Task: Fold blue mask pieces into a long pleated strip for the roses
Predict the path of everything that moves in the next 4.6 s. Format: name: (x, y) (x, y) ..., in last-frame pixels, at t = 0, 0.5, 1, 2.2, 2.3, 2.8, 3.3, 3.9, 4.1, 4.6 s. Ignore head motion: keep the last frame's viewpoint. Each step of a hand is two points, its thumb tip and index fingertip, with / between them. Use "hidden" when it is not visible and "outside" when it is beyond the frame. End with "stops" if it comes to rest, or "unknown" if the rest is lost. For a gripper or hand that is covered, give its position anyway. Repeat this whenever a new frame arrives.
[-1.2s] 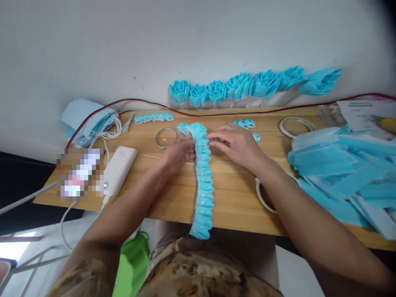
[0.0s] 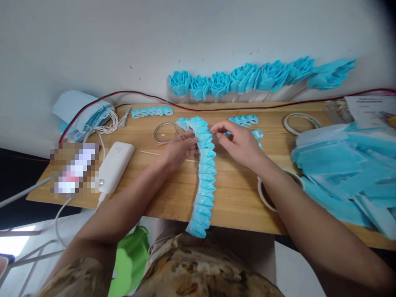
left hand: (204, 139)/(205, 135) (207, 139)/(208, 133) (204, 138)/(205, 130) (208, 138)/(203, 144) (209, 139)/(204, 145) (208, 140)/(203, 146) (205, 137)/(202, 142) (206, 138)/(204, 143) stops
right hand: (219, 134)/(210, 132) (209, 133)/(215, 143) (219, 133)/(216, 135) (214, 137)/(206, 139) (213, 136)/(208, 140) (212, 136)/(209, 139) (218, 134)/(209, 137) (217, 129)/(217, 131) (213, 131)/(216, 130) (214, 137)/(215, 127)

